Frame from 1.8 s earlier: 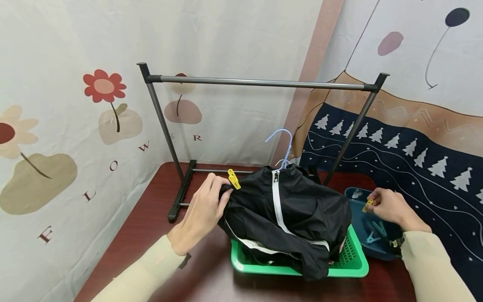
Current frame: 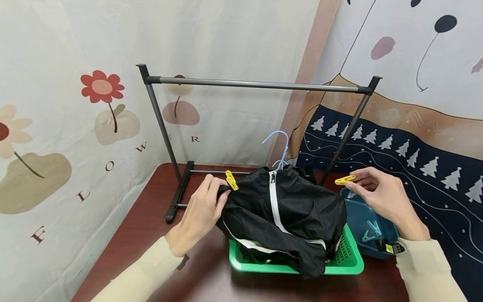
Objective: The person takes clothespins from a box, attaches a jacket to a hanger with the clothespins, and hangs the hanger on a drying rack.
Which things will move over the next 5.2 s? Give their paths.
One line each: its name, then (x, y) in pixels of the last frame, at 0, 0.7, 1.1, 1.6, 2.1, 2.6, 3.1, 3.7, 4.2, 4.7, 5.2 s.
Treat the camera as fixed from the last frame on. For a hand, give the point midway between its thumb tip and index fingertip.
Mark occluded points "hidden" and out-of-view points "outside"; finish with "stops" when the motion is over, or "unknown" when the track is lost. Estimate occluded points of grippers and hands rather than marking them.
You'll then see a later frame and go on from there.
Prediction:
yellow clothespin: (345, 180) (336, 177) (333, 179) (330, 180) (325, 183) stops
right hand: (345, 181) (337, 178) (335, 179) (333, 180) (329, 181) (324, 181) (323, 180) (322, 183) (318, 183) (317, 179) (314, 189)

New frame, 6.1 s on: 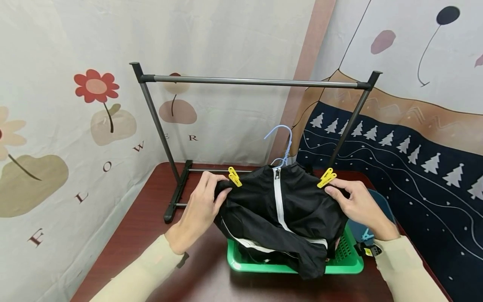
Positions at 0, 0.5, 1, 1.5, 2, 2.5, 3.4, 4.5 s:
black zip jacket on a blue hanger: (285, 212) (287, 208) (288, 200) (290, 199) (289, 200) (289, 202) (282, 199) (268, 197)
yellow clothespin: (327, 178) (336, 173) (344, 170) (345, 169) (343, 169) (342, 170) (339, 169) (333, 169)
yellow clothespin: (235, 176) (245, 166) (258, 150) (261, 147) (259, 150) (258, 151) (256, 144) (254, 139)
green plastic laundry basket: (294, 247) (294, 247) (294, 247) (294, 247) (294, 243) (292, 244) (273, 242) (232, 240)
left hand: (222, 186) (215, 180) (212, 193) (227, 211) (226, 209) (226, 217) (208, 211) (171, 210)
right hand: (318, 188) (326, 183) (335, 179) (337, 179) (335, 180) (333, 180) (330, 182) (323, 181)

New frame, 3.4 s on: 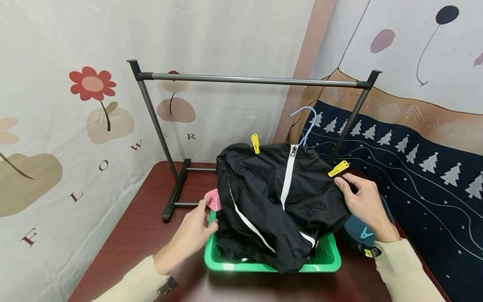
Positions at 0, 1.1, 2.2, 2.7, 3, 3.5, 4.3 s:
black zip jacket on a blue hanger: (281, 198) (267, 197) (261, 195) (260, 195) (262, 195) (266, 194) (269, 193)
green plastic laundry basket: (272, 242) (231, 240) (215, 240) stops
left hand: (206, 211) (169, 209) (152, 210) (183, 204) (222, 222) (235, 220) (238, 203)
right hand: (329, 181) (322, 180) stops

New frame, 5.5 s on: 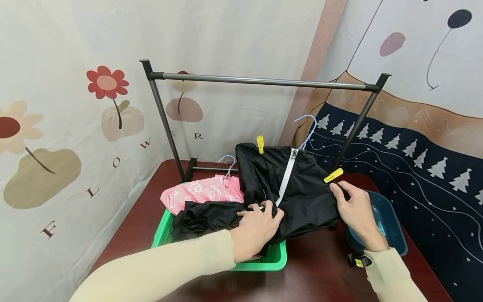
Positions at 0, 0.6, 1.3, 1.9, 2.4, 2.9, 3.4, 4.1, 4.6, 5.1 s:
black zip jacket on a blue hanger: (281, 192) (283, 188) (289, 184) (299, 175) (310, 166) (311, 171) (314, 174) stops
yellow clothespin: (334, 175) (336, 174) (340, 171) (348, 165) (359, 157) (359, 160) (362, 161) stops
yellow clothespin: (260, 144) (262, 141) (266, 134) (272, 117) (285, 107) (288, 118) (294, 122) (293, 119) (297, 119) (298, 120)
left hand: (262, 226) (260, 208) (267, 174) (283, 151) (289, 143) (275, 145) (279, 171) (283, 170) (281, 179) (282, 180)
right hand: (324, 188) (326, 187) (329, 184) (336, 178) (346, 172) (349, 173) (353, 173) stops

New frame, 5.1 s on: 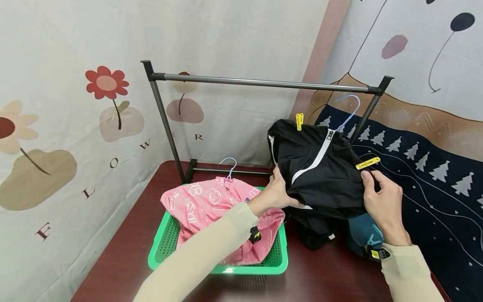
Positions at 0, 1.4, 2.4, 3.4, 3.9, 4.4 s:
yellow clothespin: (300, 122) (296, 126) (294, 128) stops
left hand: (284, 182) (262, 173) (225, 152) (192, 139) (172, 132) (157, 122)

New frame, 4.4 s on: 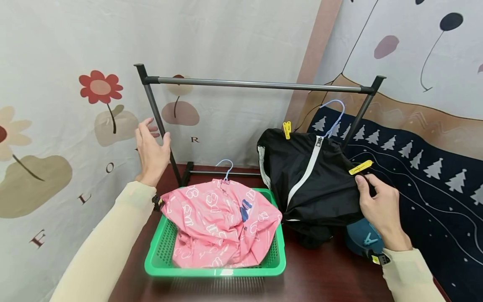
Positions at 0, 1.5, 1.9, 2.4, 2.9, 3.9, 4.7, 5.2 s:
black zip jacket on a blue hanger: (309, 181) (313, 174) (316, 166) (310, 166) (308, 172) stops
yellow clothespin: (361, 167) (367, 156) (372, 141) (359, 134) (354, 143) stops
yellow clothespin: (287, 130) (289, 121) (292, 107) (285, 108) (283, 117) stops
right hand: (353, 181) (360, 169) (364, 155) (354, 148) (349, 154) (354, 157) (349, 168) (342, 174)

